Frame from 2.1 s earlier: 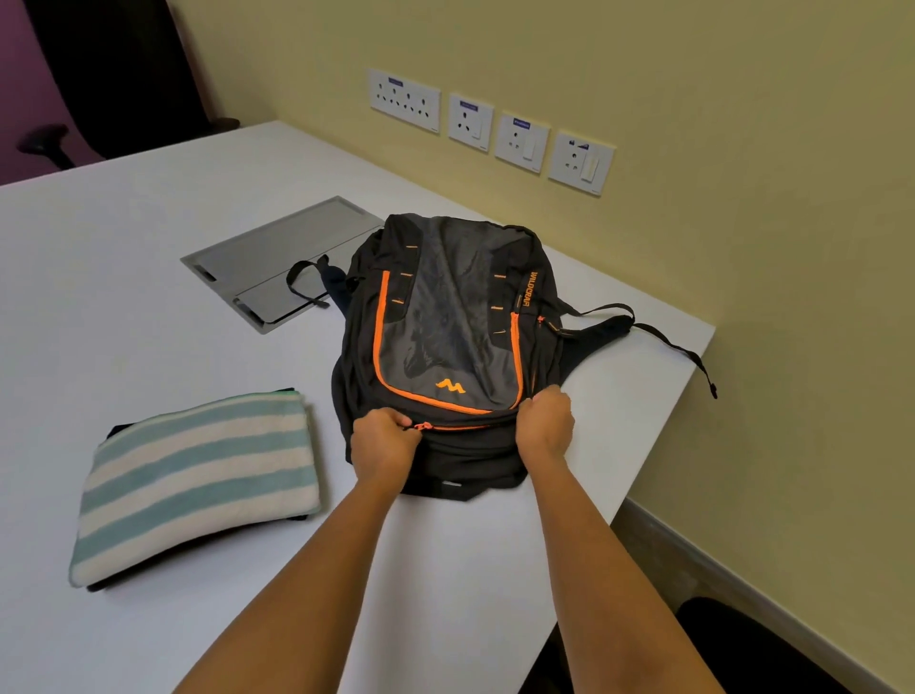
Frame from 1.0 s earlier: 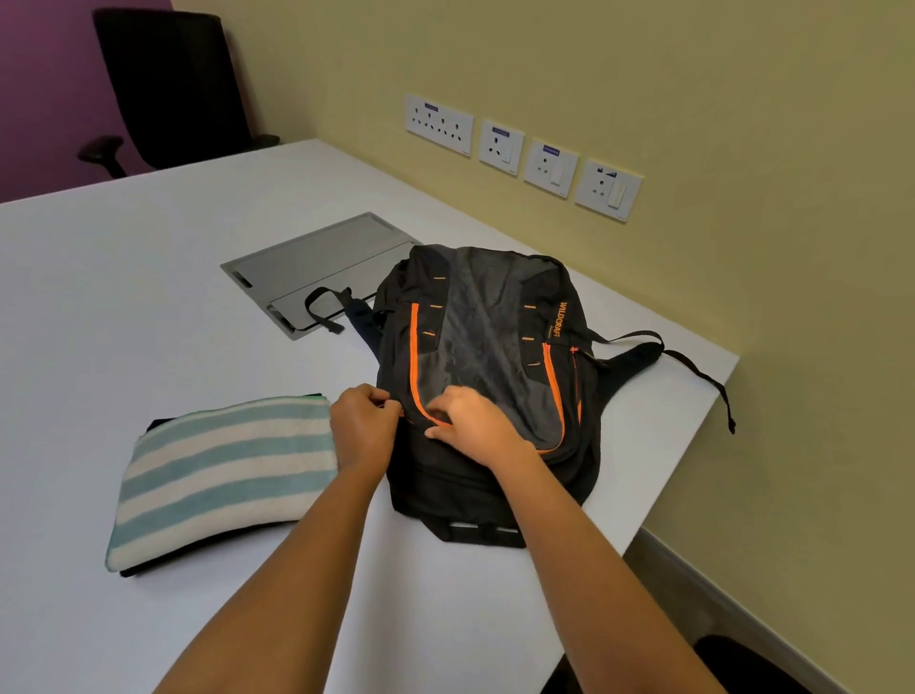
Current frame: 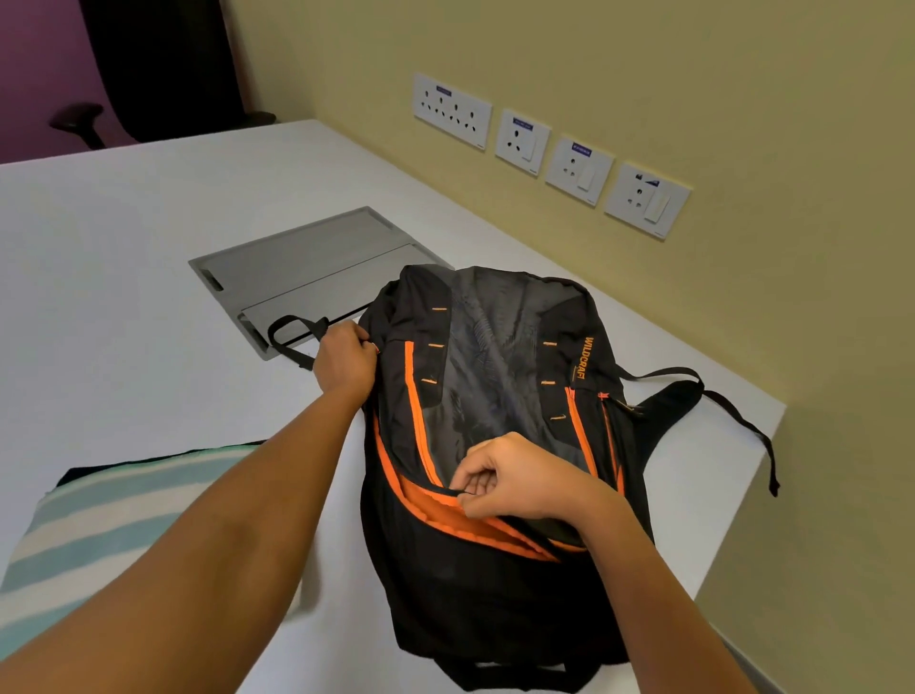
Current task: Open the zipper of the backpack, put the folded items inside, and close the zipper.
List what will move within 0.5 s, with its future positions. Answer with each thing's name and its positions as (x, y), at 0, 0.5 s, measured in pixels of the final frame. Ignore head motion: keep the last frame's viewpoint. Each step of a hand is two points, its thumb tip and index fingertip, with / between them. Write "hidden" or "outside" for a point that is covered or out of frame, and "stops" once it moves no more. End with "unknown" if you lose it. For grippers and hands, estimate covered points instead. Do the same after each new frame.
left hand: (361, 341)/(365, 338) (402, 450)/(392, 411)
right hand: (462, 497)/(446, 492) (424, 552)/(420, 538)

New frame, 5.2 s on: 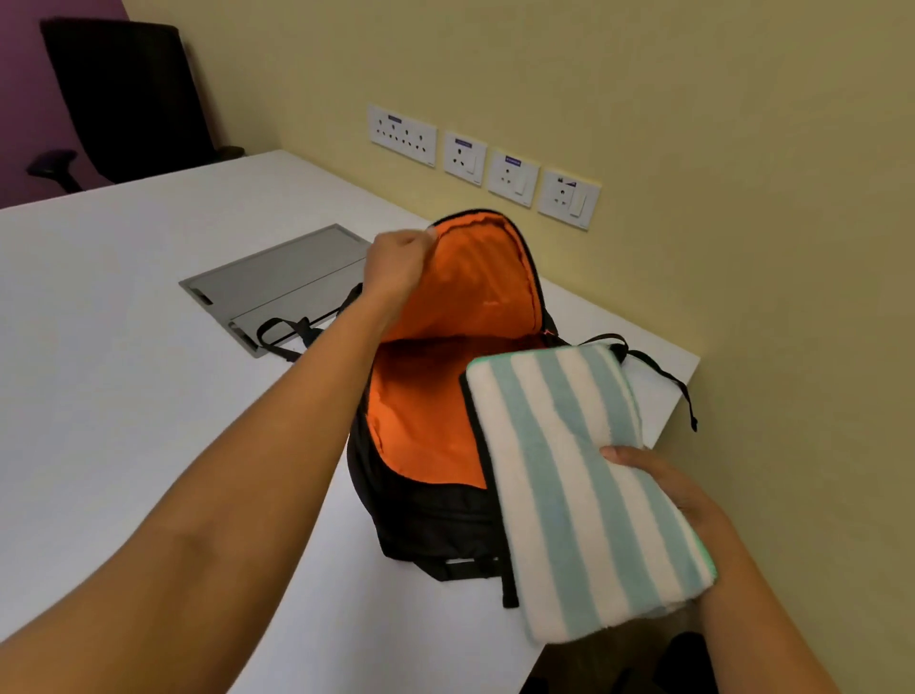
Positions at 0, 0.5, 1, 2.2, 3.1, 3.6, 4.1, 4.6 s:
black and orange backpack: hidden (462, 406) (452, 380) (453, 367) (462, 405) (456, 420) (453, 414) (458, 407)
folded striped towel and black cloth: hidden (470, 405) (453, 379) (458, 381) (454, 383) (449, 410) hidden hidden

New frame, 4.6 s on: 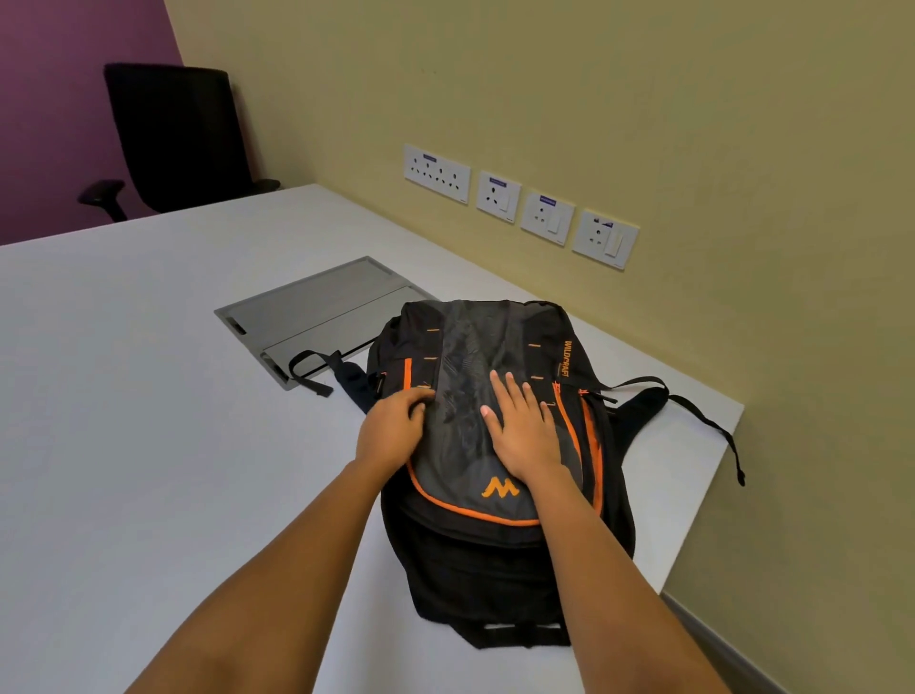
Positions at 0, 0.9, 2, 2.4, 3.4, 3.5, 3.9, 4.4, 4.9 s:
left hand: (419, 400)/(432, 388) (374, 379)/(376, 379) (378, 422)/(372, 424) (365, 419)/(368, 417) (357, 464)/(360, 455) (357, 466)/(358, 458) (353, 446)/(351, 447) (380, 411)/(365, 423) (380, 412)/(365, 419)
right hand: (486, 405)/(497, 370) (483, 402)/(483, 373) (477, 396)/(480, 378) (408, 418)/(411, 390) (406, 427)/(406, 398) (406, 426)/(407, 399) (370, 456)/(362, 433) (377, 490)/(374, 474) (371, 525)/(373, 522)

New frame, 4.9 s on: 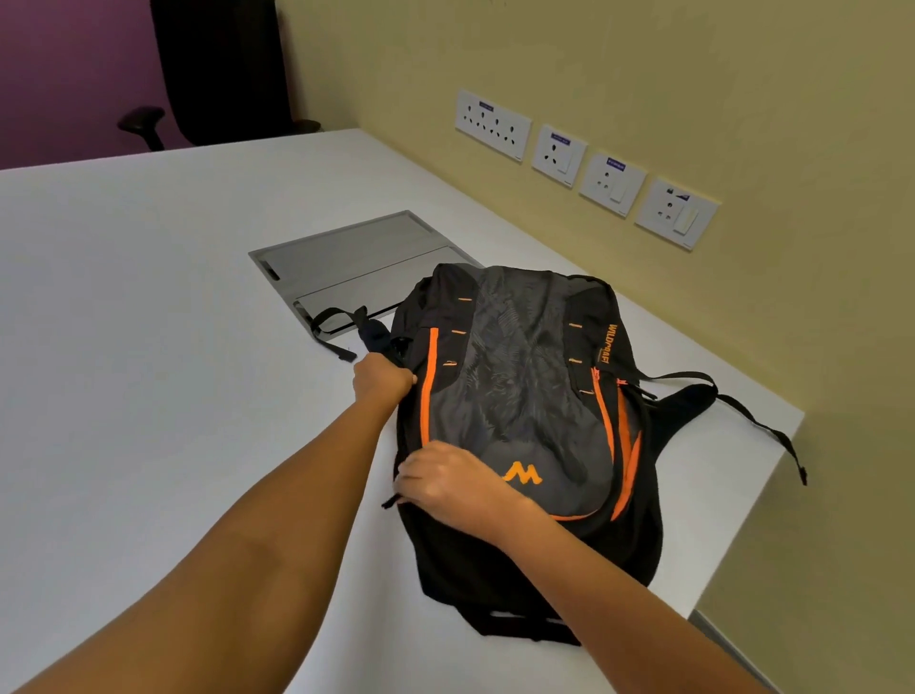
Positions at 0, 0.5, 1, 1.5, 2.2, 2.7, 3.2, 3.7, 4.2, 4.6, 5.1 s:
black and orange backpack: (526, 436) (526, 437) (527, 445) (527, 451) (529, 459) (523, 456) (526, 456) (524, 446) (516, 445) stops
left hand: (415, 377)/(400, 383) (416, 408)/(399, 437) (424, 460)/(420, 489) (416, 457)/(412, 478) (486, 491)/(493, 478) (469, 485)/(471, 485) (599, 540)/(589, 511) (612, 539)/(609, 525) (602, 546)/(601, 530) (628, 514)/(635, 455) (596, 501)/(596, 489)
right hand: (401, 494)/(403, 492) (440, 501)/(433, 493) (448, 505)/(444, 487) (529, 540)/(524, 526) (537, 548)/(536, 531) (658, 561)/(657, 546) (661, 541)/(663, 529) (668, 486)/(666, 473) (645, 407)/(639, 398) (640, 406)/(638, 396) (648, 396)/(652, 383)

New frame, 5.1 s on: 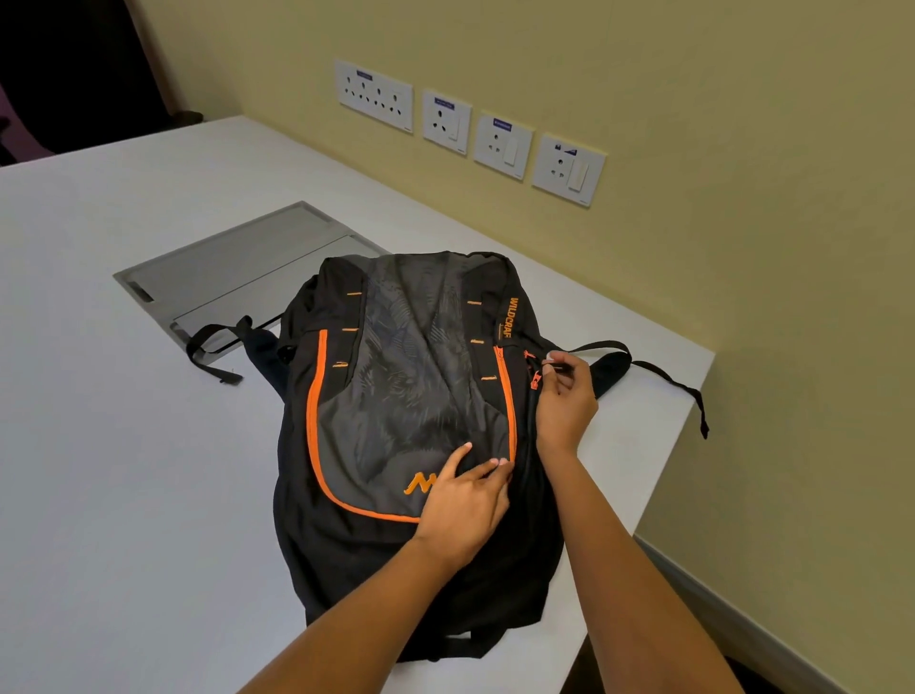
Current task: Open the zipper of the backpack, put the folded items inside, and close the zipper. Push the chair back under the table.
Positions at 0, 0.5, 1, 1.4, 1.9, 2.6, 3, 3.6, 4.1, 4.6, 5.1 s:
black and orange backpack: (417, 441) (420, 437) (415, 446) (416, 449) (418, 448) (474, 441) (538, 418) (549, 404) (553, 394) (557, 397) (567, 395)
left hand: (506, 488)/(509, 472) (528, 411)/(507, 413) (525, 423)/(502, 422) (459, 379)/(449, 346) (362, 379)/(313, 363) (433, 366)/(400, 349) (517, 335)/(494, 317) (539, 381)/(531, 339) (545, 385)/(541, 343) (513, 469)/(502, 459) outside/(483, 637)
right hand: (550, 368)/(552, 353) (560, 369)/(565, 347) (550, 345)/(558, 335) (480, 375)/(503, 340) (490, 398)/(521, 373) (562, 419)/(586, 396) (626, 423)/(654, 408) (612, 416)/(643, 403) (595, 398)/(623, 372) (590, 466)/(592, 454) outside/(605, 656)

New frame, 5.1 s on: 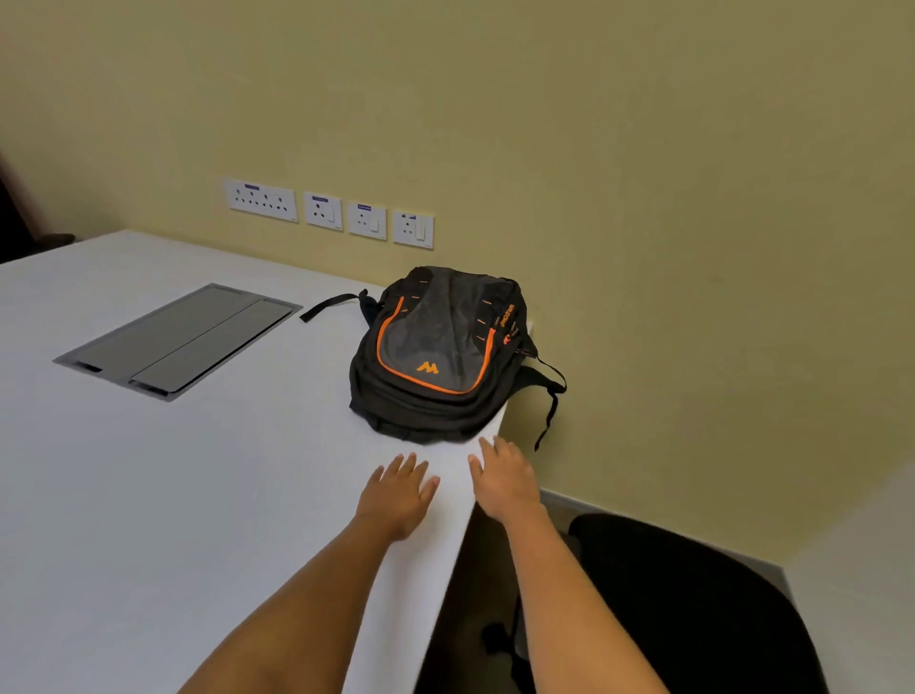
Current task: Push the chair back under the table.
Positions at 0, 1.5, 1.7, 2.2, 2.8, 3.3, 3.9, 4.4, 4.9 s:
black office chair: (686, 615) outside outside outside outside outside outside outside outside
left hand: (433, 476)/(423, 453) outside outside outside outside unknown
right hand: (473, 455)/(483, 433) outside outside outside outside outside unknown

